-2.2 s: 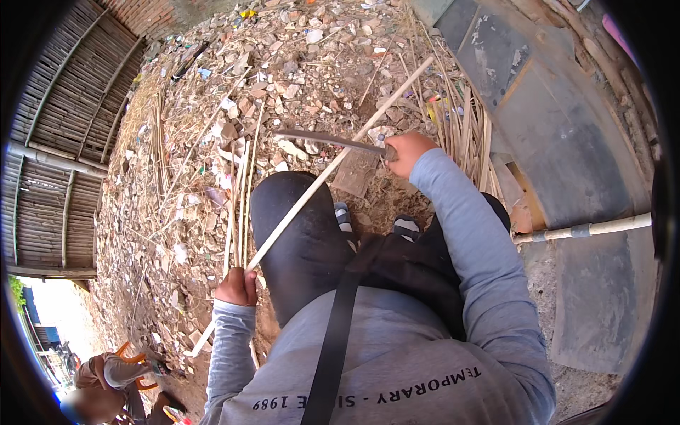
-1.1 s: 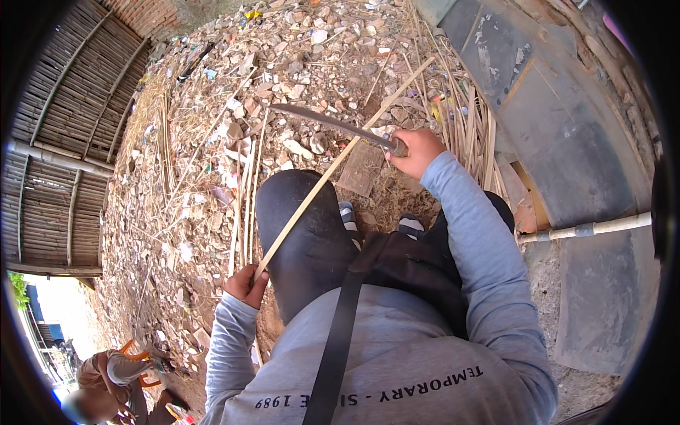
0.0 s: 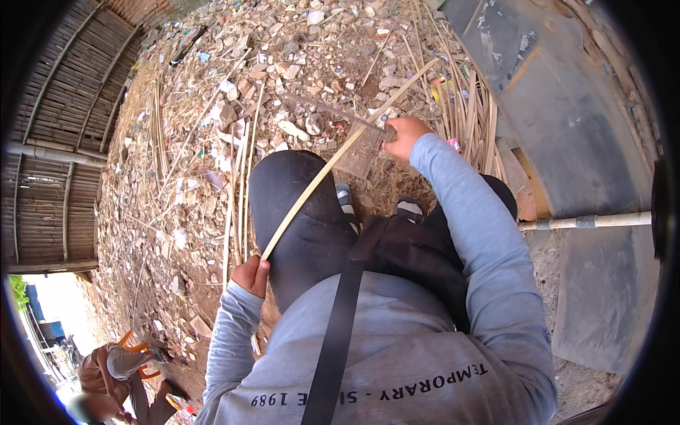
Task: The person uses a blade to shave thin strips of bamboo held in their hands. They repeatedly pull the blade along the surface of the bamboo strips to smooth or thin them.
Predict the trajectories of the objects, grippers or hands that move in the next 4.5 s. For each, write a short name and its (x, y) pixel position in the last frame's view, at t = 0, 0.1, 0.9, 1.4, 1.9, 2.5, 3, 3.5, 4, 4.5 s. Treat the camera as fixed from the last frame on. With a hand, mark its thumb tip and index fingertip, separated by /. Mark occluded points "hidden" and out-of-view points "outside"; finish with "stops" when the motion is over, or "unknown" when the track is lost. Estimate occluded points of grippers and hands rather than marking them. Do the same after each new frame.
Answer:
long curved machete: (342, 114) (331, 121) (324, 132) (339, 110) (304, 154) (325, 121) (318, 135) (358, 96) (354, 87) (386, 50)
left hand: (265, 260)/(260, 273) (262, 264)/(256, 277) (259, 262)/(254, 276) (261, 257)/(259, 276) (263, 262)/(259, 276) (267, 255)/(260, 271) (263, 255)/(259, 273) (262, 256)/(260, 273) (257, 262)/(257, 278) (248, 274)/(248, 289)
right hand: (385, 144)/(386, 129) (384, 149)/(387, 132) (386, 151)/(384, 137) (379, 146)/(381, 134) (369, 165)/(366, 147) (378, 151)/(377, 136) (375, 157)/(382, 146) (390, 138)/(397, 125) (387, 131)/(396, 111) (391, 115)/(391, 110)

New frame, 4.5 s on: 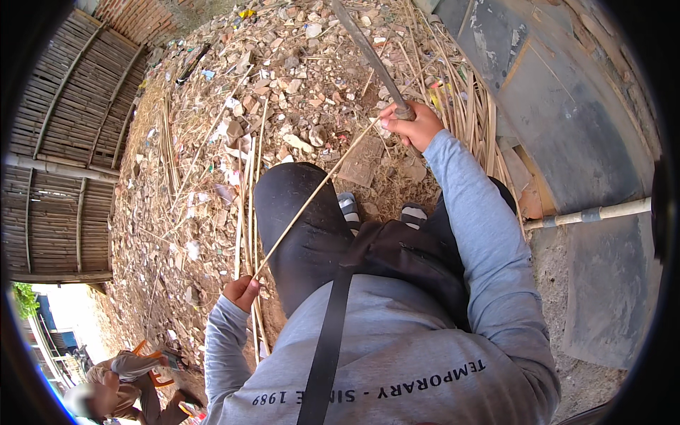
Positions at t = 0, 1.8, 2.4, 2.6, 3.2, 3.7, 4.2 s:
long curved machete: (375, 60) (341, 132) (320, 144) (358, 99) (316, 152) (309, 177) (335, 130)
left hand: (256, 280)/(256, 294) (270, 255)/(267, 268) (267, 254)/(265, 266) (267, 252)/(264, 266) (274, 254)/(272, 266) stops
right hand: (385, 123)/(385, 118) (386, 162)/(388, 142) (378, 158)/(384, 145) (391, 135)/(400, 123) (371, 171)/(376, 159) (368, 175)/(369, 163) (378, 159)/(382, 148)

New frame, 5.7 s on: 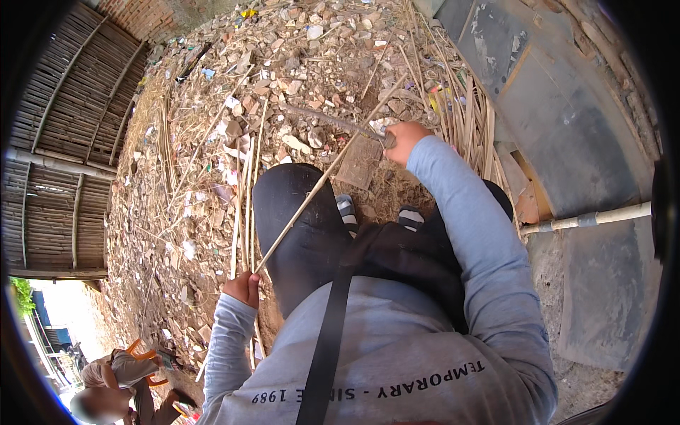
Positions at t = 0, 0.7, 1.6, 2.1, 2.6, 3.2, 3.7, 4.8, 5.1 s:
long curved machete: (342, 123) (341, 123) (362, 101) (376, 83) (379, 79) (381, 77) (361, 95) (316, 143) (306, 148)
long thin bamboo strip: (312, 194) (310, 201) (297, 201) (290, 205) (289, 204) (292, 202) (292, 197) (302, 189) (303, 191)
left hand: (256, 273)/(253, 281) (258, 275)/(254, 284) (242, 278)/(237, 288) (237, 280)/(232, 290) (237, 280)/(234, 291) (237, 280)/(237, 294) (247, 272)/(248, 282) (267, 255)/(261, 268) (268, 254)/(263, 264)
right hand: (385, 156)/(387, 140) (391, 150)/(391, 135) (408, 133)/(408, 119) (415, 125)/(418, 115) (413, 121)/(420, 111) (411, 122)/(418, 110) (401, 135)/(411, 123) (368, 163)/(369, 152) (361, 170)/(363, 161)

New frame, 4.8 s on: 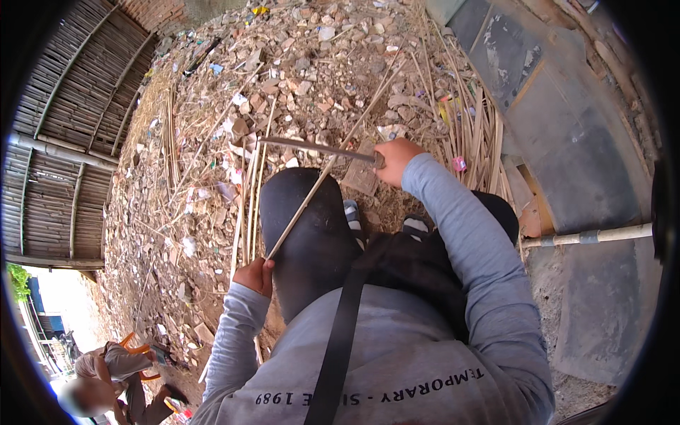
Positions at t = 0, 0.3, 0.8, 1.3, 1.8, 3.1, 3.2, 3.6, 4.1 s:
long curved machete: (325, 150) (315, 154) (304, 181) (317, 162) (304, 167) (313, 156) (319, 159) (333, 137) (320, 152)
right hand: (377, 173)/(378, 162) (369, 180)/(372, 171) (365, 184)/(366, 174) (372, 174)/(373, 164) (364, 182)/(368, 168) (367, 176)/(372, 167) (373, 173)/(376, 164) (378, 168)/(383, 159) (377, 168)/(379, 160)

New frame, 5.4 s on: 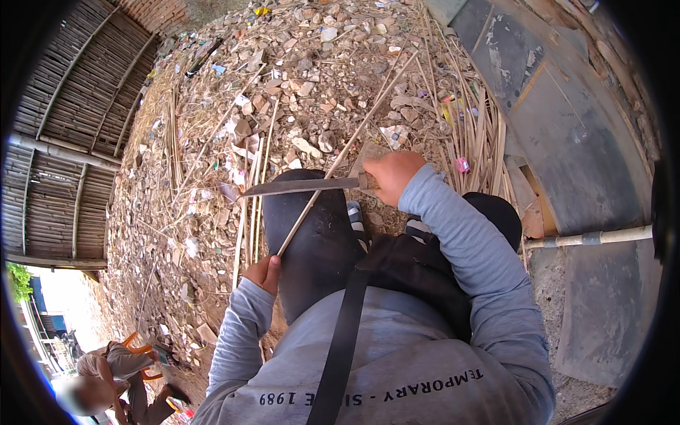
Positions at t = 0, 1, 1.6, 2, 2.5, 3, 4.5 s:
long curved machete: (310, 185) (323, 145) (340, 128) (345, 127) (357, 107) (325, 142) (325, 155)
right hand: (375, 184)/(380, 169) (387, 162)/(388, 151) (391, 159)/(395, 147) (394, 160)/(393, 148) (402, 147)/(404, 136) (386, 158)/(390, 144) (387, 172)/(382, 159)

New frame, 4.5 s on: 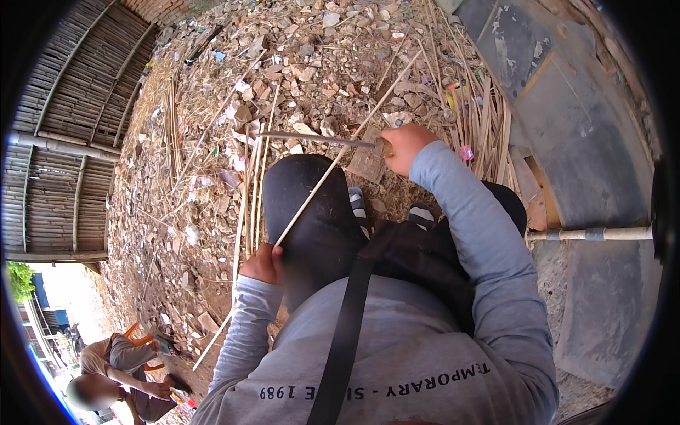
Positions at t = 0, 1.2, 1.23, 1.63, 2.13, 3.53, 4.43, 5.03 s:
long curved machete: (326, 139) (321, 151) (330, 139) (323, 143) (318, 147) (316, 162) (316, 165) (312, 157)
left hand: (277, 247)/(271, 255) (278, 244)/(269, 252) (278, 243)/(270, 251) (279, 242)/(272, 250) (278, 242)/(270, 250) (262, 276)/(259, 282) (274, 258)/(266, 256) (282, 259)/(279, 270)
right hand: (390, 157)/(386, 144) (389, 160)/(390, 148) (390, 157)/(391, 145) (386, 160)/(384, 145) (389, 158)/(389, 147) (391, 162)/(392, 151) (383, 168)/(382, 155) (375, 168)/(375, 148)

